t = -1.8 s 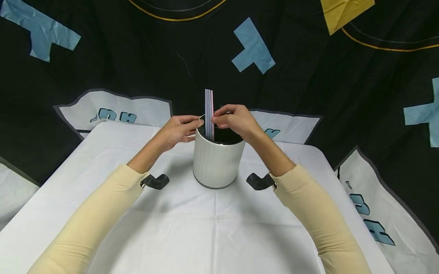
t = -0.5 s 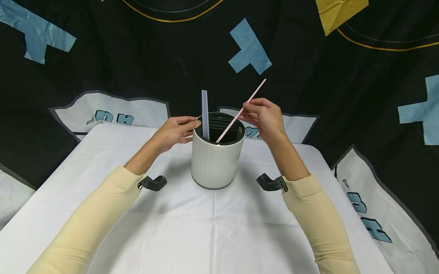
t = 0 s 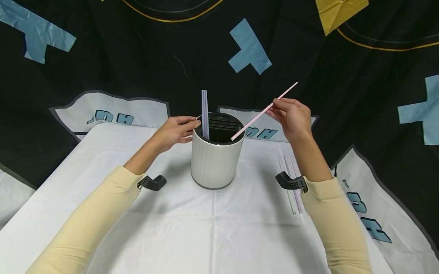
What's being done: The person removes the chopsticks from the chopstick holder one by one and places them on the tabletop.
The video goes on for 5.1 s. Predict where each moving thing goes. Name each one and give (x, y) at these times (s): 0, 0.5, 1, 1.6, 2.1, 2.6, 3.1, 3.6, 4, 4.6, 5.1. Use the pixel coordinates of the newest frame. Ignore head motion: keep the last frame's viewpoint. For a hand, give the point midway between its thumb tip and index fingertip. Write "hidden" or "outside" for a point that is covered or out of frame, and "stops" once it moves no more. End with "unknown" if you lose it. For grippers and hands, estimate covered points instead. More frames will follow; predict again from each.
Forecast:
pink chopstick: (264, 111) (278, 142) (283, 168) (282, 182) (280, 184) stops
right hand: (276, 98) (284, 125) (283, 153) (280, 166) (279, 167) (280, 168) (279, 157) (260, 129) (236, 117) (209, 119) (209, 119)

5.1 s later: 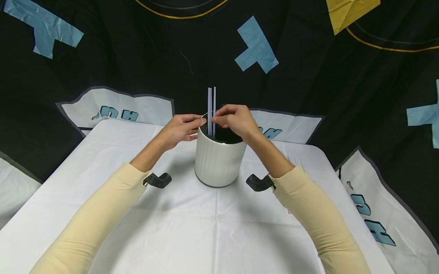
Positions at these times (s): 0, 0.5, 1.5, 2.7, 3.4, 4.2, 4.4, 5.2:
light blue chopstick: (214, 113) (225, 111) (256, 110) (286, 156) (279, 180) stops
right hand: (215, 118) (225, 112) (266, 99) (288, 140) (279, 163) (280, 166) (281, 166) (266, 129)

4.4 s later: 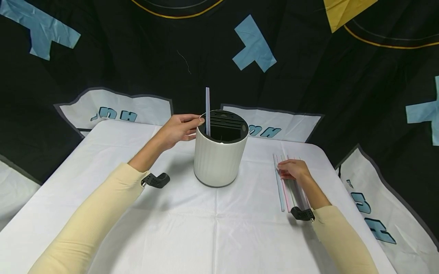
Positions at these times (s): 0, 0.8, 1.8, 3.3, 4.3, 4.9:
light purple chopstick: (209, 112) (209, 112) (209, 112) (258, 109) (279, 147) (274, 173)
right hand: (280, 165) (265, 128) (210, 120) (265, 99) (283, 135) (273, 158)

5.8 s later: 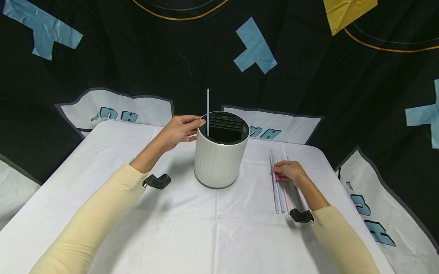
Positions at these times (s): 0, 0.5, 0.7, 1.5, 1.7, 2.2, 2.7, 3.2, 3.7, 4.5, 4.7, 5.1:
light blue chopstick: (208, 113) (208, 113) (208, 113) (208, 113) (208, 113) (207, 112) (220, 111) (240, 110) (259, 112) (276, 151) (275, 163) (270, 174)
right hand: (274, 167) (276, 163) (274, 155) (226, 118) (217, 118) (208, 120) (220, 113) (242, 107) (269, 100) (280, 135) (277, 147) (270, 159)

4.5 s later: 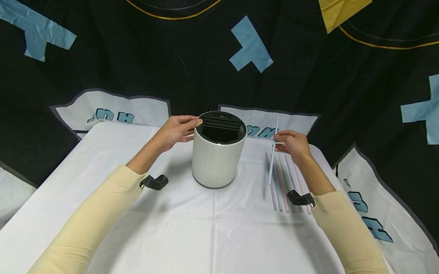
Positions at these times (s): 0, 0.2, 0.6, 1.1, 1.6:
light blue chopstick: (274, 150) (273, 162) (268, 173) (267, 178) (266, 180)
right hand: (277, 134) (274, 145) (268, 158) (266, 161) (267, 163)

